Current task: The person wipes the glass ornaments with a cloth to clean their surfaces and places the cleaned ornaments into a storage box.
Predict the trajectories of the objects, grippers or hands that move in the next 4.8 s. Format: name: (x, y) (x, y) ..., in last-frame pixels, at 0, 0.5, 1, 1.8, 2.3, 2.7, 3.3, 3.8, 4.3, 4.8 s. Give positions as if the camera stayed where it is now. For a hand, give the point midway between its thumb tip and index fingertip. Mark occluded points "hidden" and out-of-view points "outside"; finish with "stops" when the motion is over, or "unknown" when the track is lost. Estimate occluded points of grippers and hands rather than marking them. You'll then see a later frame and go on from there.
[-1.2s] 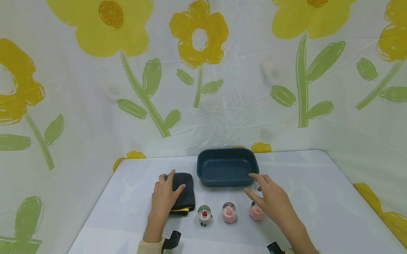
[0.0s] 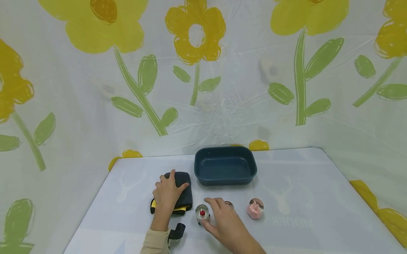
snow globe with white base and red figure: (202, 214) (202, 214) (202, 214) (200, 214) (199, 213) (198, 211) (206, 200) (218, 189) (226, 184) (231, 179)
left hand: (179, 178) (181, 179) (182, 180) (181, 179) (176, 178) (173, 175) (172, 171) (174, 166) (179, 168) (183, 167)
right hand: (201, 213) (195, 217) (197, 218) (197, 216) (195, 215) (194, 213) (201, 200) (214, 191) (223, 187) (228, 180)

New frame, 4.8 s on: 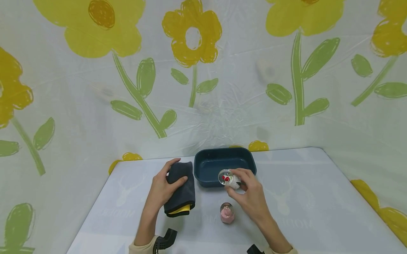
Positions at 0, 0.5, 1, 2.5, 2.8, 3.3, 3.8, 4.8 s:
dark gray and yellow cloth: (181, 188) (186, 186) (194, 185) (205, 185) (205, 187) stops
snow globe with white base and red figure: (229, 179) (227, 173) (221, 174) stops
left hand: (182, 169) (187, 167) (196, 164) (205, 165) (205, 166) (206, 169) stops
right hand: (226, 181) (228, 177) (222, 175) stops

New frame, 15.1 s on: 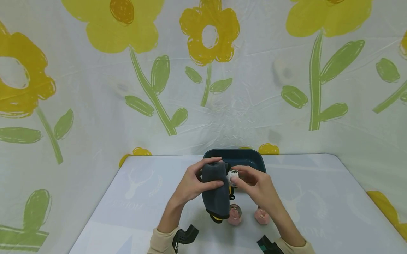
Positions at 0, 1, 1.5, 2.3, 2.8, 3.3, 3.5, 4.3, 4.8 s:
snow globe with white base and red figure: (231, 177) (229, 177) (229, 179) (232, 179) (232, 179) (234, 173) (235, 173) (241, 173) (240, 175)
left hand: (219, 172) (217, 168) (217, 168) (221, 173) (219, 170) (214, 166) stops
right hand: (232, 175) (229, 179) (229, 183) (232, 177) (232, 178) (239, 173) stops

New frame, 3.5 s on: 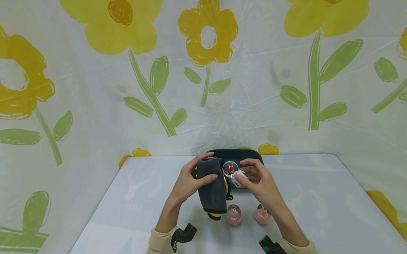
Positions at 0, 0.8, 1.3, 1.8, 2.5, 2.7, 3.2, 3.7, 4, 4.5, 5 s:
snow globe with white base and red figure: (234, 173) (240, 174) (239, 176) (234, 176) (231, 176) (231, 178) (231, 179) stops
right hand: (237, 170) (238, 170) (238, 172) (234, 174) (230, 177) (230, 180) (228, 179) (230, 176) (228, 178) (225, 182) (226, 182)

